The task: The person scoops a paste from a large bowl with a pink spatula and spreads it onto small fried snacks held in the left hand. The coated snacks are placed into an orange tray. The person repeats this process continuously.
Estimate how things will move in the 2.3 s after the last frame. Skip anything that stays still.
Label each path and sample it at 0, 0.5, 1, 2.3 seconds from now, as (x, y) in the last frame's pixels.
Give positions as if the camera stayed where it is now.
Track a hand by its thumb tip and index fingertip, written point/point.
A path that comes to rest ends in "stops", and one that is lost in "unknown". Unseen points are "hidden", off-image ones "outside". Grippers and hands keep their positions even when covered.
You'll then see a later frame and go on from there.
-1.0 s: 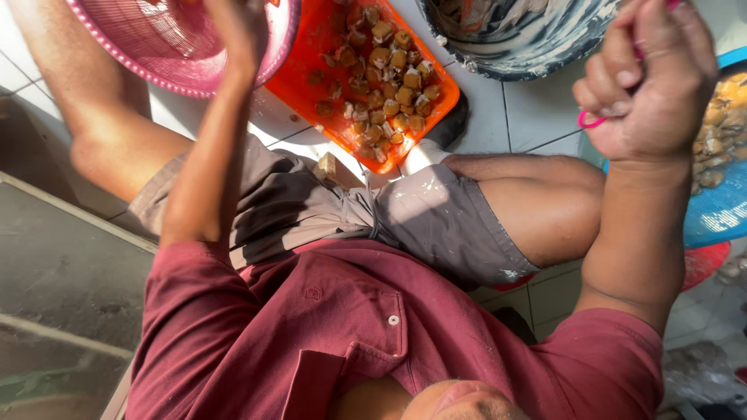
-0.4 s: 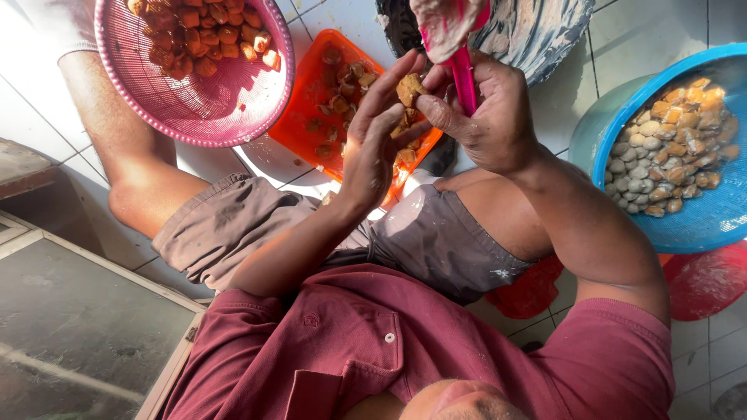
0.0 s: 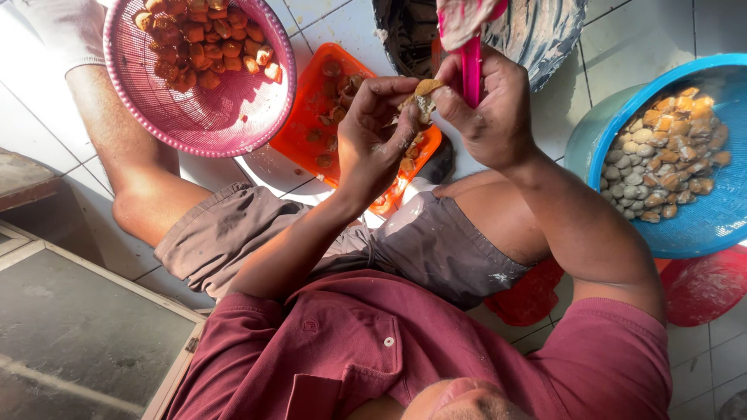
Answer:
pink spatula: (470, 42) (457, 44) (429, 36) (418, 50)
small fried snack: (425, 96) (402, 75) (420, 72) outside
left hand: (413, 108)/(410, 87) (393, 68)/(400, 66) (405, 59)/(406, 29) outside
right hand: (434, 93)/(442, 87) (431, 86)/(432, 87) (445, 70)/(436, 77) (442, 75)/(457, 67)

